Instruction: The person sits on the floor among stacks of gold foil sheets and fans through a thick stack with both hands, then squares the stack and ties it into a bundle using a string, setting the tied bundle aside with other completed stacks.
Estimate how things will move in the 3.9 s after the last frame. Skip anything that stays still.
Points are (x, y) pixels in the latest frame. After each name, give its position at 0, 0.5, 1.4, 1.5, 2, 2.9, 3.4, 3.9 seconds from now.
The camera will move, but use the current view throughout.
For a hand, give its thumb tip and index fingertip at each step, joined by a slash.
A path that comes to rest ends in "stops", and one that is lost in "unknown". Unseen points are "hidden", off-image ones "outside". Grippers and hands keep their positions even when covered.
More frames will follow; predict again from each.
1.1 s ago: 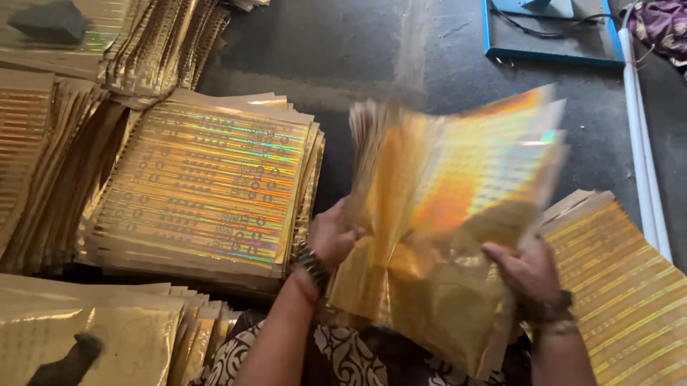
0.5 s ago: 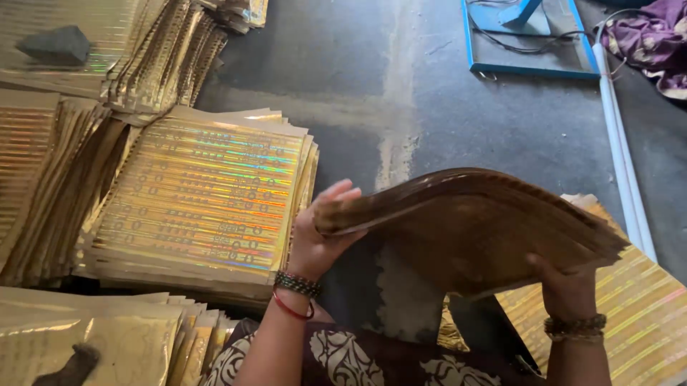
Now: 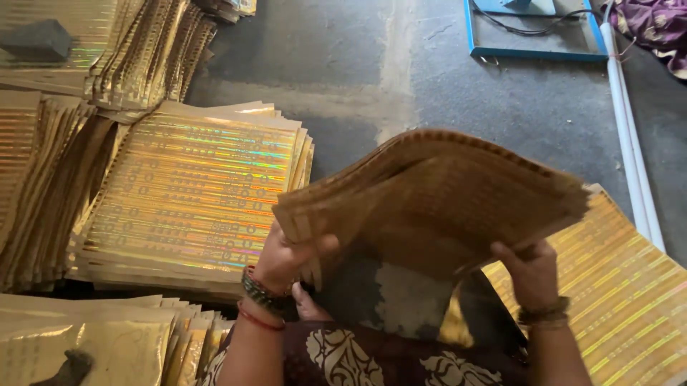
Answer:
stack of gold foil sheets: (432, 199) (429, 205) (425, 200) (416, 199) (371, 199) (406, 210) (433, 211) (429, 209)
left hand: (333, 241)/(331, 202) (329, 239)/(323, 190) (375, 213)/(366, 158) (365, 197)/(361, 162) (262, 199)/(258, 183) (319, 231)/(306, 202) (330, 238)/(323, 204) (331, 231)/(313, 183)
right hand: (502, 247)/(513, 242) (503, 242)/(518, 216) (453, 239)/(455, 230) (442, 239)/(443, 229) (452, 233)/(463, 218) (479, 245)/(493, 224) (499, 249)/(511, 230) (497, 253)/(510, 221)

